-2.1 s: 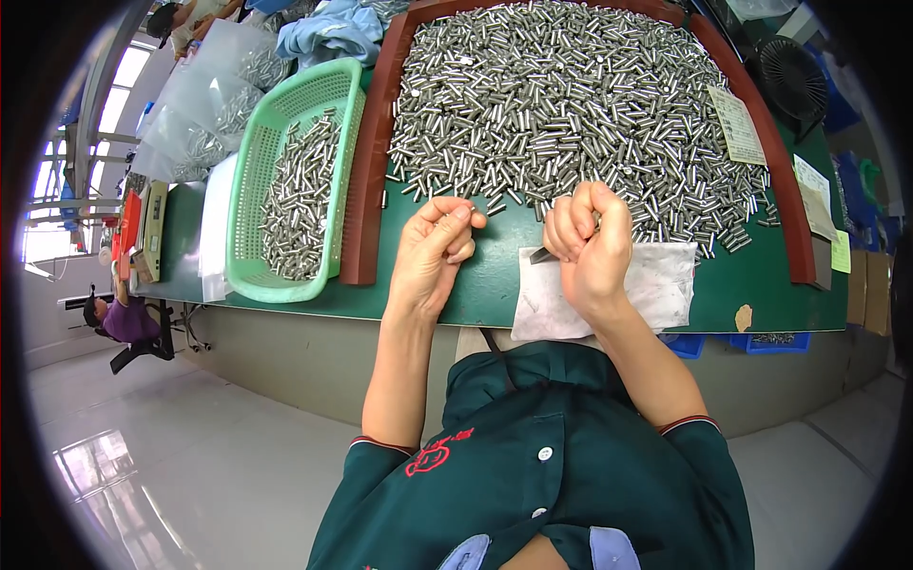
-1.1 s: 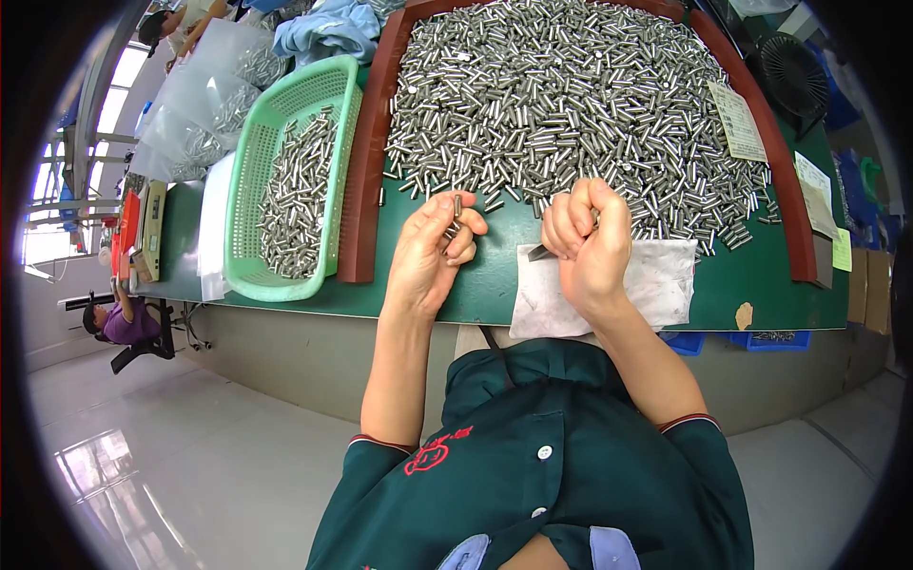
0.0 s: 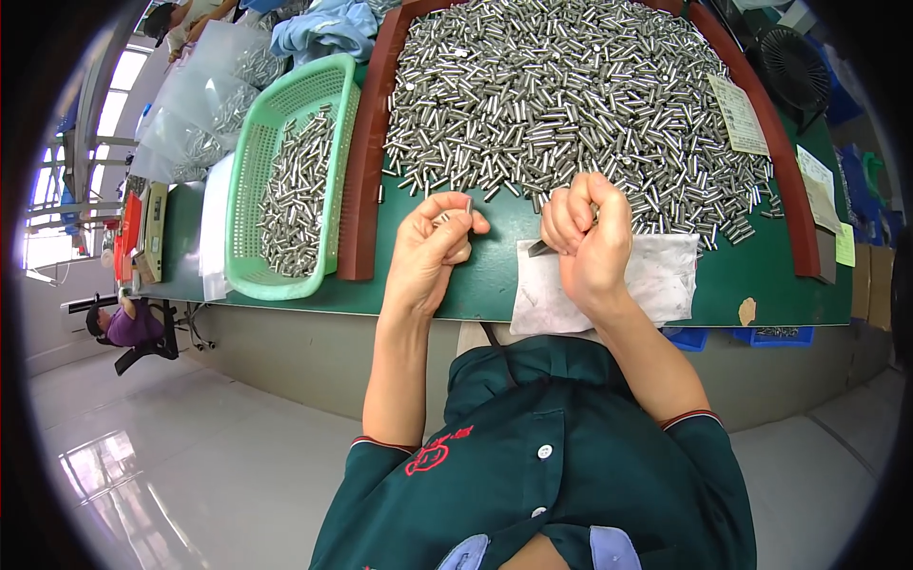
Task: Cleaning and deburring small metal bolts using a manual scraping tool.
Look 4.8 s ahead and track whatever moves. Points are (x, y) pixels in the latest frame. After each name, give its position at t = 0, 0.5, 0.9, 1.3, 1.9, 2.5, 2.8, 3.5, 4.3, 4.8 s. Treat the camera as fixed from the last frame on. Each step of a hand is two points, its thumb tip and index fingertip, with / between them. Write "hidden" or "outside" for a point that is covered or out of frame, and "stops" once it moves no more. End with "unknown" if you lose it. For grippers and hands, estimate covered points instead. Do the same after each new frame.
small steel pin: hidden hidden hidden hidden (487, 196) (505, 230) (505, 231) (484, 217) (460, 222) (444, 225)
left hand: (460, 212)/(464, 207) (461, 211)/(471, 205) (462, 208)/(473, 206) (441, 203)/(466, 202) (485, 200)/(478, 206) (494, 235)/(486, 232) (493, 236)/(485, 236) (469, 211)/(486, 205) (458, 228)/(463, 219) (430, 224)/(438, 215)

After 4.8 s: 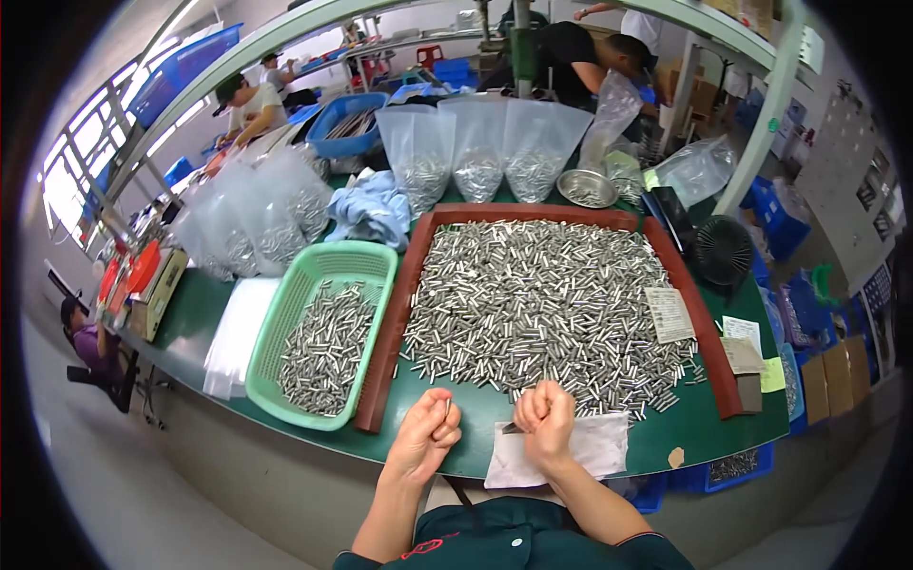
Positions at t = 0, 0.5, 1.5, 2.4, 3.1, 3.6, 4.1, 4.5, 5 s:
small steel pin: hidden hidden hidden (445, 401) (471, 385) (472, 394) hidden hidden hidden
left hand: (438, 402)/(443, 397) (479, 385)/(473, 383) (449, 385)/(449, 390) (459, 397)/(462, 387) (465, 391)/(468, 379) (466, 395)/(472, 384) (443, 373)/(452, 396) (481, 396)/(471, 395) (453, 388)/(455, 387)

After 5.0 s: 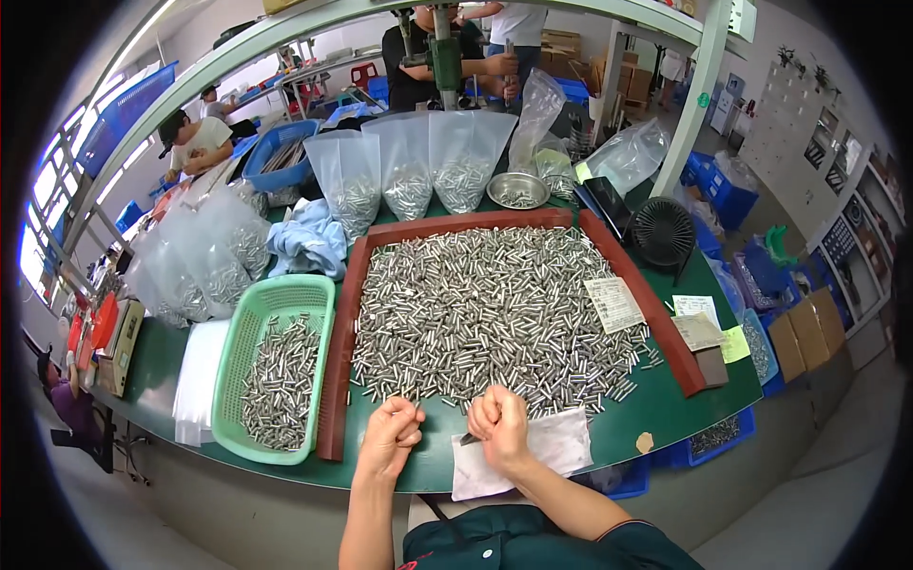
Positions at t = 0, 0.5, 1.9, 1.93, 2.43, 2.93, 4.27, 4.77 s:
small steel pin: hidden hidden hidden hidden hidden (450, 403) (422, 423) (417, 420)
left hand: (405, 408)/(406, 407) (416, 416)/(416, 406) (418, 414)/(422, 409) (418, 414)/(423, 409) (382, 402)/(403, 412) (443, 409)/(441, 399) (416, 427)/(422, 425) (406, 420)/(419, 412)

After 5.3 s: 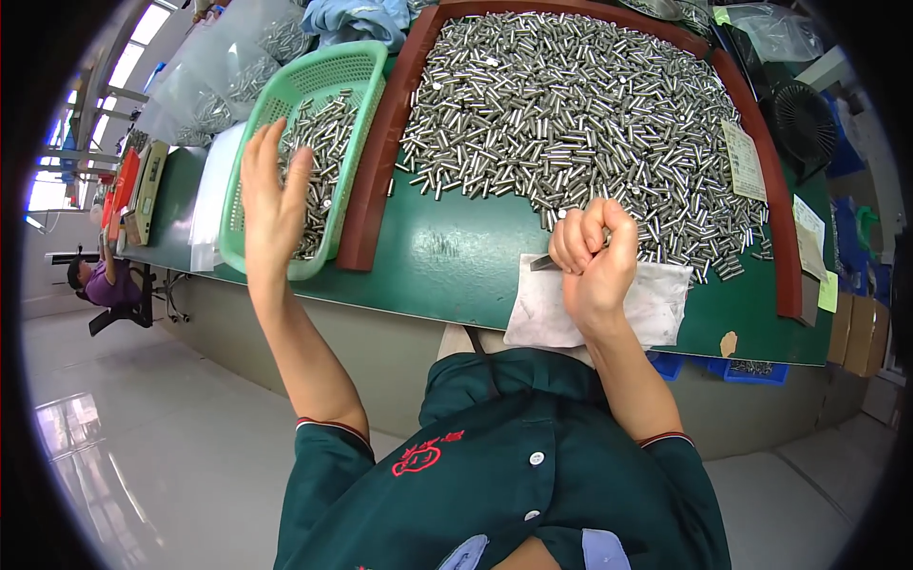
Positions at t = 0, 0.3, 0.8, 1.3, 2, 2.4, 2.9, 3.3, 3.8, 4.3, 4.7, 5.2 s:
small steel pin: hidden hidden hidden hidden hidden hidden hidden (481, 205) (482, 210) (505, 236) (524, 266) (529, 266)
left hand: (295, 145)/(276, 124) (460, 200)/(451, 185) (485, 210)/(481, 204) (483, 224)/(487, 211) (482, 221)/(490, 219) (444, 193)/(462, 199) (476, 201)/(468, 197) (474, 211)/(477, 203) (478, 216)/(485, 212) (496, 247)/(490, 238) (513, 271)/(511, 264) (517, 271)/(514, 265)

